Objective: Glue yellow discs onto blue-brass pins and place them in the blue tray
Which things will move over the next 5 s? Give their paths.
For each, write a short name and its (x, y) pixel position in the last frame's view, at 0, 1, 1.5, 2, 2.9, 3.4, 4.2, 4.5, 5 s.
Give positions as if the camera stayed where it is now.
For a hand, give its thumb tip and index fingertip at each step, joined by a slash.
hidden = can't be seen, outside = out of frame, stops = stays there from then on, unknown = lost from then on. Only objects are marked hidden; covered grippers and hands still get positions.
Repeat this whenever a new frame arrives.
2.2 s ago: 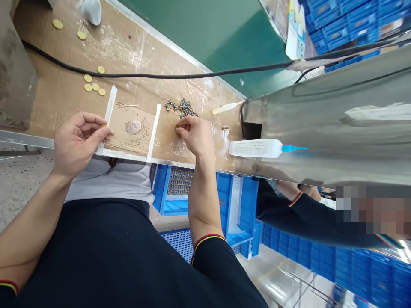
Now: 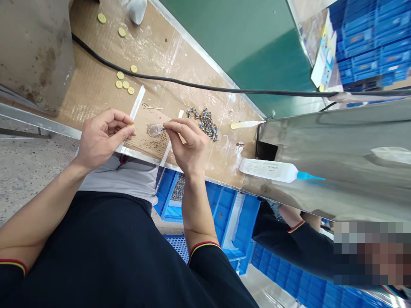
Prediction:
yellow disc: (132, 127) (138, 134) (148, 144) (149, 145) (151, 151) (153, 155) (156, 158) (159, 159) (163, 165)
blue-brass pin: (163, 129) (172, 134) (156, 144) (155, 146) (154, 156) (156, 157) (157, 163) (158, 164) (166, 170)
left hand: (134, 130)/(132, 124) (144, 139)/(145, 128) (154, 148)/(157, 135) (153, 150)/(160, 137) (149, 156)/(160, 140) (151, 158)/(161, 150) (151, 161)/(164, 156) (152, 160)/(164, 155) (159, 167)/(181, 150)
right hand: (171, 128)/(162, 127) (179, 138)/(175, 132) (163, 147)/(158, 144) (162, 149)/(155, 143) (160, 158)/(154, 153) (157, 165)/(158, 164) unknown

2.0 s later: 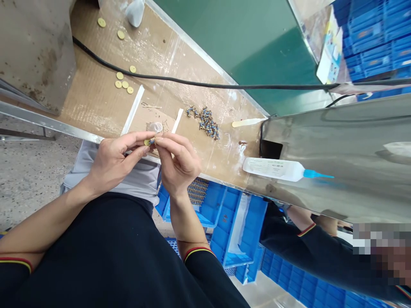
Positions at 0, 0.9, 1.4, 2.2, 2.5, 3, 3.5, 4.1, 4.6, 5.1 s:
yellow disc: (147, 142) (148, 147) (150, 150) (154, 154) (156, 155) (160, 161) (171, 159) (180, 163) (186, 166) hidden
blue-brass pin: (152, 142) (151, 152) (153, 153) (155, 159) (155, 159) (164, 166) (168, 160) (178, 158) (184, 163) hidden
left hand: (151, 147)/(158, 133) (147, 152)/(157, 136) (149, 155)/(159, 146) (149, 157)/(161, 151) (149, 156)/(161, 151) (157, 163)/(178, 146) (177, 163)/(178, 146) (182, 163)/(182, 151) (184, 168)/(184, 154) (198, 194)/(196, 174)
right hand: (159, 146)/(152, 140) (158, 154)/(151, 148) (155, 162)/(154, 158) unknown

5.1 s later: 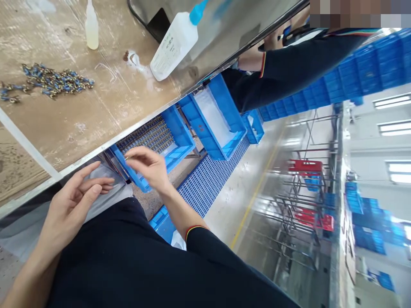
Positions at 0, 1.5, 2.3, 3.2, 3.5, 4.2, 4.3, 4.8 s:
left hand: (103, 187)/(98, 163) (98, 196)/(99, 181) (9, 211)/(25, 196) outside outside outside outside outside
right hand: (129, 159)/(129, 154) (172, 144)/(176, 141) (85, 113)/(82, 101) outside outside outside outside (71, 106)/(62, 84)

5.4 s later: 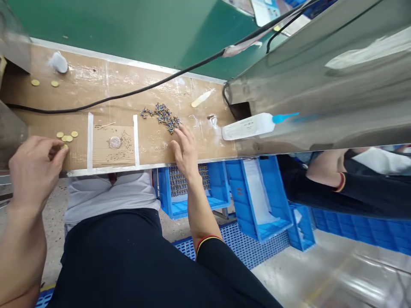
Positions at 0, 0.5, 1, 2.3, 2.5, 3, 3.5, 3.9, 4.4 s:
yellow disc: (66, 147) (71, 158) (93, 170) (128, 178) (126, 183) (110, 172) (94, 162) stops
blue-brass pin: hidden (168, 130) (169, 137) (133, 180) (131, 179) (153, 149) (118, 143) stops
left hand: (65, 147)/(66, 146) (76, 157)/(70, 156) (97, 167)/(94, 164) (134, 175)/(132, 182) (132, 175)/(132, 183) (116, 168)/(114, 164) (103, 162)/(102, 158) stops
right hand: (173, 141)/(172, 129) (171, 133)/(167, 134) (171, 139)/(170, 140) (134, 184)/(133, 177) (132, 183)/(129, 178) (155, 148)/(150, 148) (124, 141)/(117, 143) (121, 141)/(114, 144) (120, 140)/(115, 143)

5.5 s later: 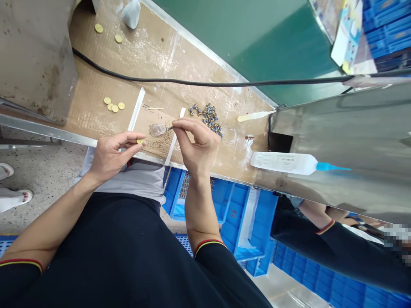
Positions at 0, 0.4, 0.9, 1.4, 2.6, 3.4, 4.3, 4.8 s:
yellow disc: (141, 141) (144, 146) (147, 150) (147, 151) (151, 159) (161, 166) hidden hidden
blue-brass pin: (170, 128) (156, 144) (154, 149) (153, 150) (152, 164) (161, 170) hidden hidden
left hand: (145, 145)/(144, 137) (149, 150)/(150, 141) (155, 153)/(155, 142) (150, 154)/(154, 144) (148, 161)/(157, 158) (152, 164)/(175, 145) (188, 185)/(199, 163) (187, 187)/(196, 166)
right hand: (177, 127)/(170, 127) (164, 148)/(160, 146) (159, 151)/(154, 149) (158, 152)/(153, 151) (155, 171)/(151, 168) (162, 162)/(161, 159) (202, 184)/(198, 179) (184, 198)/(178, 193)

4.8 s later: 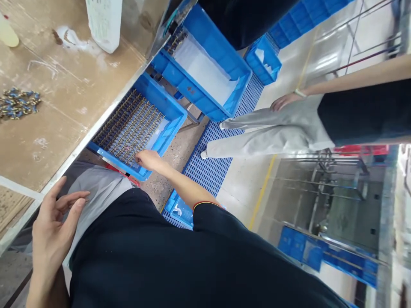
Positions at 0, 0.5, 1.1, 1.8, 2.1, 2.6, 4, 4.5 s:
left hand: (83, 198)/(67, 176) (93, 197)/(72, 175) (93, 197)/(73, 175) (51, 229)/(46, 213) outside outside outside outside
right hand: (141, 162)/(136, 164) (141, 162)/(137, 165) (139, 165)/(135, 169) (14, 124)/(8, 129) (26, 132)/(25, 136) (20, 137)/(18, 138) outside outside

